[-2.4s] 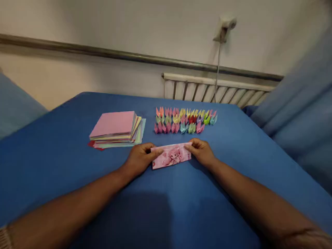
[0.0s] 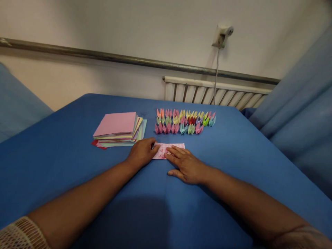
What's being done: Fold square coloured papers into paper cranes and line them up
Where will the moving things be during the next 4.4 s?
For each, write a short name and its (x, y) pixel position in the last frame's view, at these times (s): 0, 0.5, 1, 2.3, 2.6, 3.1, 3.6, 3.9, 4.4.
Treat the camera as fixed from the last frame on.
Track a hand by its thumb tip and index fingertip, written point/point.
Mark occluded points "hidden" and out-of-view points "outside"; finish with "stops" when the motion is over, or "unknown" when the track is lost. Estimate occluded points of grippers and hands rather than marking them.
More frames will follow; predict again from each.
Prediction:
pink patterned origami paper: (168, 150) (168, 149) (168, 151) (173, 146) (173, 147) (175, 146) (173, 145) (173, 147) (175, 142)
left hand: (159, 146)/(156, 149) (169, 189)/(170, 162) (163, 189)/(156, 161) (170, 174)/(173, 154) (168, 173)/(168, 153) (169, 148)/(166, 141) (167, 150)/(165, 138) (167, 151)/(165, 137) (170, 145)/(167, 135)
right hand: (168, 176)/(164, 155) (168, 179)/(164, 157) (169, 178)/(164, 157) (185, 165)/(185, 152) (183, 164)/(185, 155) (180, 148)/(187, 136) (179, 151)/(183, 141) (178, 153)/(181, 144) (183, 144)/(184, 135)

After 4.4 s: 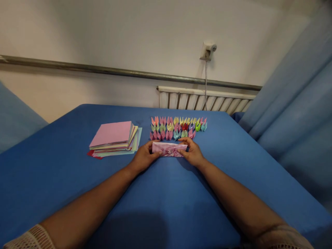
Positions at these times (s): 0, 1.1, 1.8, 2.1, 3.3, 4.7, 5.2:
pink patterned origami paper: (170, 149) (169, 153) (171, 153) (170, 152) (169, 156) (168, 153) (169, 150)
left hand: (165, 152)/(162, 143) (167, 157)/(165, 157) (167, 156)/(167, 153) (166, 154)/(165, 154) (166, 153)/(161, 150) (163, 165)/(168, 154) (165, 163)/(168, 152)
right hand: (177, 150)/(178, 142) (172, 155)/(173, 156) (169, 158)/(168, 151) (171, 165)/(167, 150) (172, 153)/(175, 154) (172, 154)/(174, 147) (173, 151)/(175, 143)

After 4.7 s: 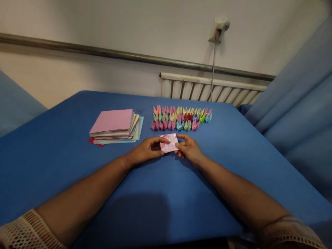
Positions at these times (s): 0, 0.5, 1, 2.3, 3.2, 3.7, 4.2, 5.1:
pink patterned origami paper: (170, 142) (171, 140) (167, 138) (168, 138) (168, 139) (164, 136) (173, 153) (176, 143)
left hand: (165, 154)/(170, 144) (166, 152)/(169, 141) (167, 145)/(167, 143) (165, 138)/(159, 134) (167, 140)/(161, 133) (164, 139)/(162, 138) (172, 155)/(169, 151) (171, 148)/(176, 145)
right hand: (174, 143)/(176, 137) (175, 141)/(177, 133) (176, 143)/(172, 139) (173, 144)/(179, 135) (168, 149)/(172, 150) (169, 153)/(171, 152) (170, 148)/(178, 149) (178, 138)/(181, 140)

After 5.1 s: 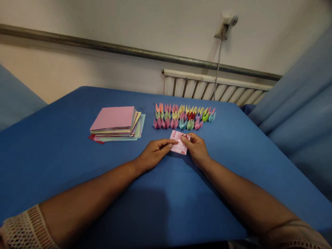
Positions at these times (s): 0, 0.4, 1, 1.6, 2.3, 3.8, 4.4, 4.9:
pink patterned origami paper: (179, 142) (173, 136) (175, 139) (175, 149) (167, 148) (168, 144) stops
left hand: (173, 147)/(179, 144) (168, 139)/(171, 136) (173, 145)/(172, 145) (173, 150)/(173, 148) (168, 143)/(169, 135) (167, 149)/(165, 153) (168, 150)/(169, 150) unknown
right hand: (182, 137)/(184, 139) (179, 144)/(177, 138) (178, 142)/(181, 144) (176, 146)/(179, 143) (173, 153)/(168, 151) (173, 146)/(174, 149) stops

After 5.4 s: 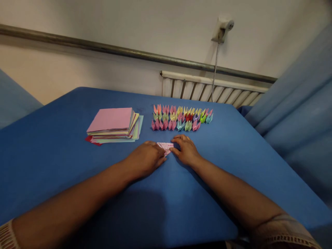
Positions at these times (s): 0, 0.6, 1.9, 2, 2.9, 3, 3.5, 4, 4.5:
pink patterned origami paper: (166, 148) (168, 147) (167, 148) (167, 145) (167, 137) (167, 137) (168, 137) (168, 138) (172, 143)
left hand: (166, 160)/(167, 157) (163, 151)/(168, 154) (165, 145)/(165, 143) (165, 141)/(163, 143) (165, 140)/(164, 132) (164, 138)/(163, 131) (165, 139)/(164, 132) (165, 139)/(164, 132) (171, 148)/(170, 140)
right hand: (170, 149)/(171, 142) (171, 149)/(169, 136) (170, 152)/(172, 137) (170, 148)/(173, 136) (179, 135)/(175, 141) (178, 137)/(174, 140) (174, 141)/(173, 142) (175, 141)/(173, 142) (172, 142)/(176, 144)

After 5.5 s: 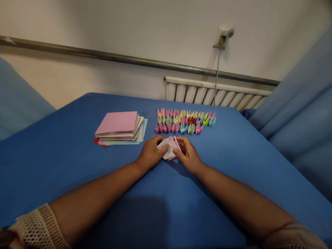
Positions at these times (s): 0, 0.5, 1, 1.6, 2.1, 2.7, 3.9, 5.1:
left hand: (168, 146)/(168, 144) (168, 145)/(167, 144) (166, 143)/(167, 142) (165, 143)/(165, 143) (170, 144)/(166, 143) (174, 149)/(171, 148) (178, 156)/(178, 149) (174, 146)/(172, 143)
right hand: (173, 150)/(174, 141) (175, 147)/(174, 136) (178, 147)/(172, 140) (177, 148)/(171, 141) (179, 147)/(173, 144) (177, 147)/(178, 136) (178, 143)/(181, 150) (170, 154)/(172, 152)

